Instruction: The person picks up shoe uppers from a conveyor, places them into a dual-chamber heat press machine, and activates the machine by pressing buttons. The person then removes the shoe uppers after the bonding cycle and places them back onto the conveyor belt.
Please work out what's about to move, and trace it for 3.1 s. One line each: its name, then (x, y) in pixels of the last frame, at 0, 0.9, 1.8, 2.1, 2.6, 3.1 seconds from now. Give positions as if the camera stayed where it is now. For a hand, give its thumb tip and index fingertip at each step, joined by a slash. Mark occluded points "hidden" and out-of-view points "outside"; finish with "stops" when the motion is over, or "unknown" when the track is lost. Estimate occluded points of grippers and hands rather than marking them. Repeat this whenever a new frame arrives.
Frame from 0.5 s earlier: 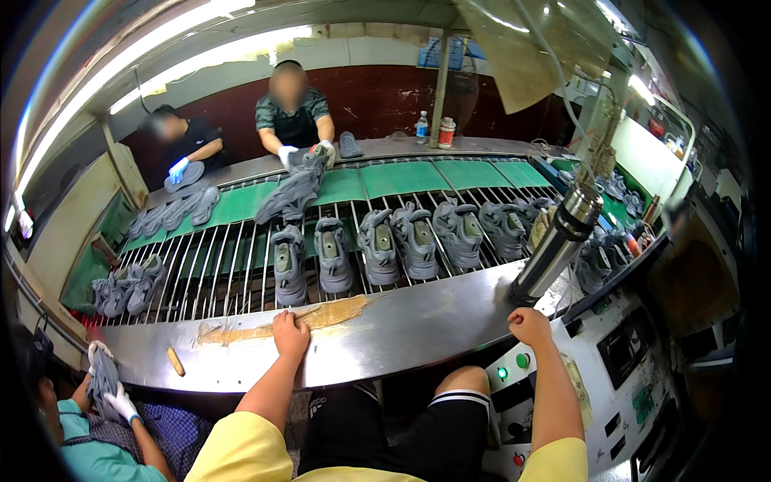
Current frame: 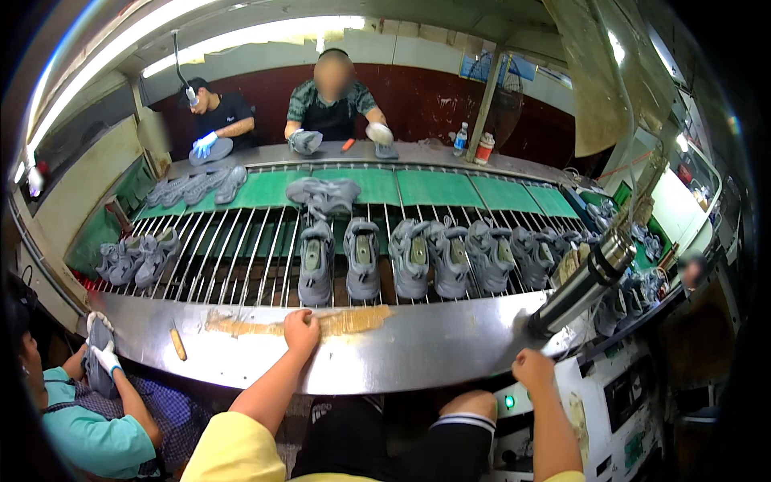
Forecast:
gray sneaker: (323, 198) (323, 198) (324, 185) (338, 317) (443, 429) outside
gray sneaker: (328, 187) (328, 187) (254, 246) (252, 252) (252, 252) hidden
left hand: (312, 319)/(307, 314) (307, 222)/(297, 229) (282, 159)/(278, 168) (243, 236)/(256, 250) (449, 468)/(421, 426) (476, 448)/(464, 441)
right hand: (516, 364)/(519, 360) (395, 318)/(402, 324) (387, 309)/(389, 316) (359, 344)/(333, 353) (450, 432)/(431, 429) outside

